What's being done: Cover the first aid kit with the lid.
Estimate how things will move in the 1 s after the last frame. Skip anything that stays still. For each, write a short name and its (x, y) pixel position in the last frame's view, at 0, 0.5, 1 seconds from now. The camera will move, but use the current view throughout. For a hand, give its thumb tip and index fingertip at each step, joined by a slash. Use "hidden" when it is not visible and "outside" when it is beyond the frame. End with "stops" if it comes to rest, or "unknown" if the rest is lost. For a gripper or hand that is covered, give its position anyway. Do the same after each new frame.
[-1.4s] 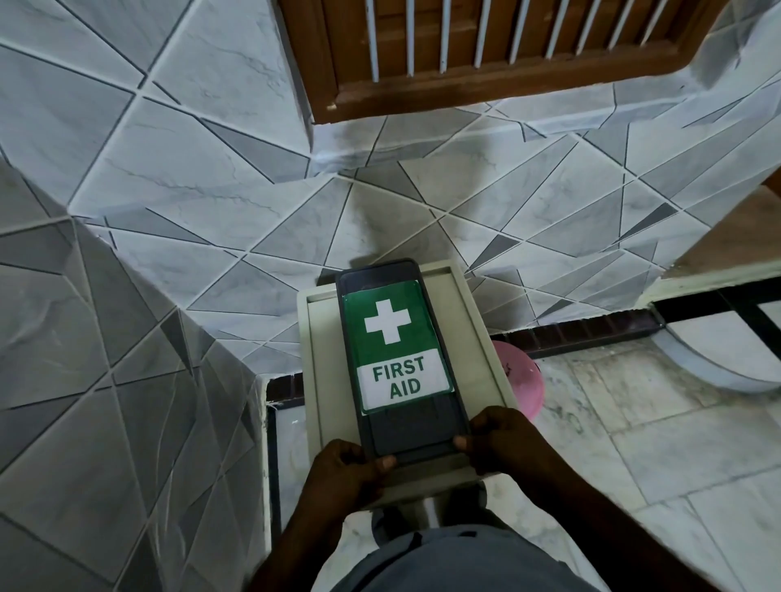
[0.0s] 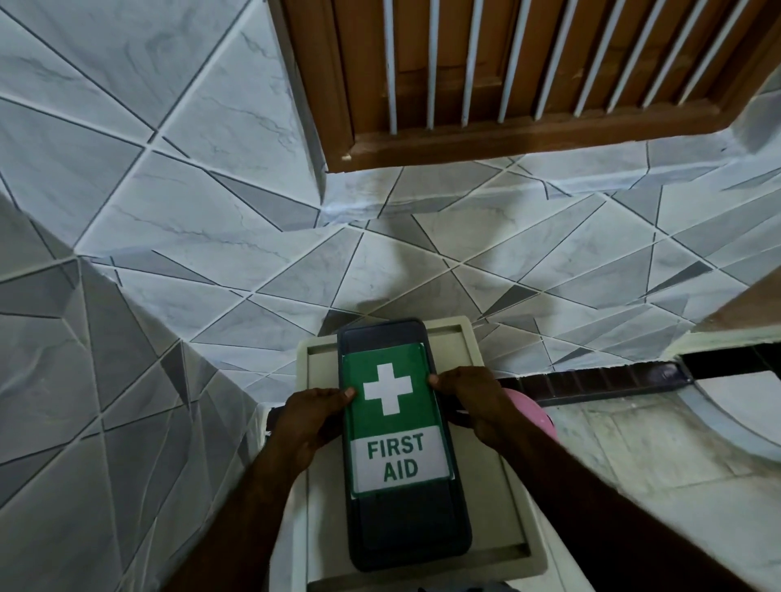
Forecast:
left hand: (354, 392)/(353, 398) (351, 327)/(345, 338) (344, 369)/(346, 373)
right hand: (429, 379)/(434, 388) (414, 312)/(421, 327) (428, 360)/(427, 368)

